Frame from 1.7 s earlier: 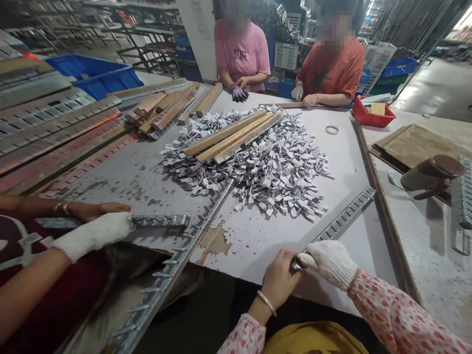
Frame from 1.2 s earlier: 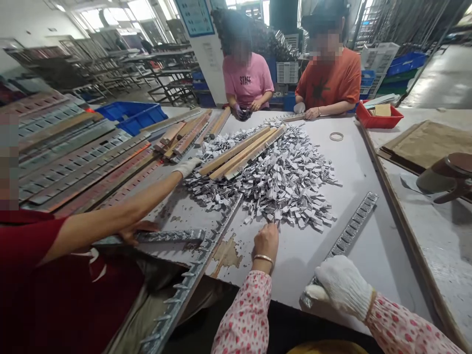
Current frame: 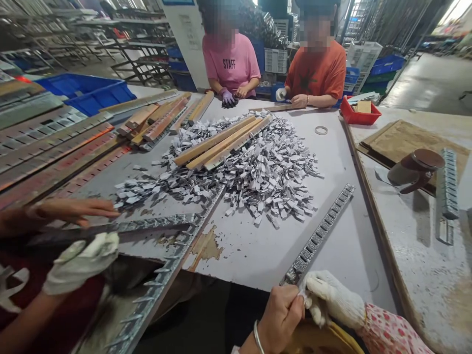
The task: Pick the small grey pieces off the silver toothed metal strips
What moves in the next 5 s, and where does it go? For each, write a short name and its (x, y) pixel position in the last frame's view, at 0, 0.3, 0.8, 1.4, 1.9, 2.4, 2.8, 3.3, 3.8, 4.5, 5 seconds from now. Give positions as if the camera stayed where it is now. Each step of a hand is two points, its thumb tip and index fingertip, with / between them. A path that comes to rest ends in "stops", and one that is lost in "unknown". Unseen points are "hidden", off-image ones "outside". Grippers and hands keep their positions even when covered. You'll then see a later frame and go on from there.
small grey piece: hidden hidden hidden hidden (291, 260) (300, 279) hidden hidden hidden hidden hidden
small grey piece: hidden hidden hidden hidden hidden hidden hidden hidden hidden (293, 273) (300, 284)
left hand: (300, 292)/(297, 317) (298, 282)/(292, 264) (295, 281)/(294, 263) (281, 231)/(272, 226) (287, 261)/(285, 276) (299, 284)/(288, 302) (296, 284)/(291, 277) (291, 285)/(293, 265) (280, 258)/(275, 244) (292, 274)/(284, 286) (299, 287)/(286, 302)
right hand: (306, 276)/(306, 299) (306, 255)/(317, 268) (299, 254)/(310, 260) (292, 263)/(306, 268) (296, 243)/(297, 259) (304, 271)/(305, 293) (307, 254)/(312, 271) (299, 251)/(309, 259) (296, 256)/(307, 263) (292, 257)/(297, 276) (302, 272)/(303, 289)

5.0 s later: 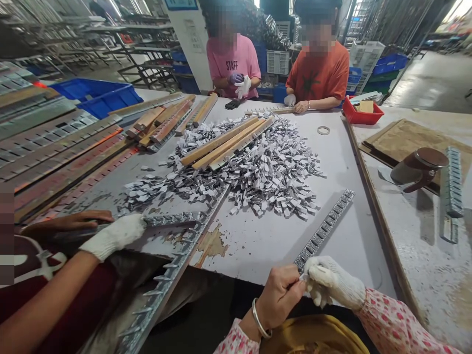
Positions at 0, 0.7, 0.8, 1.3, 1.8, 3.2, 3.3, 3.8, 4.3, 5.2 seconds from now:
silver toothed metal strip: (319, 239) (320, 232) (320, 233) (317, 233) (309, 246) (317, 238) (317, 238) (317, 235) (308, 244) (321, 257)
small grey piece: hidden hidden hidden hidden hidden (309, 280) (310, 261) hidden hidden hidden
left hand: (303, 281)/(291, 295) (296, 279)/(301, 257) (297, 278)/(300, 256) (299, 280)/(296, 254) (282, 214)/(280, 218) (309, 278)/(299, 297) (305, 273)/(302, 279) (298, 288)/(305, 256) (295, 266)/(294, 243) (296, 253)/(290, 263)
right hand: (306, 266)/(307, 283) (311, 244)/(321, 252) (310, 244)/(319, 251) (304, 244)/(313, 251) (305, 236)/(318, 248) (312, 266)/(313, 291) (315, 252)/(316, 271) (309, 243)/(319, 252) (305, 247)/(313, 253) (297, 245)/(300, 257)

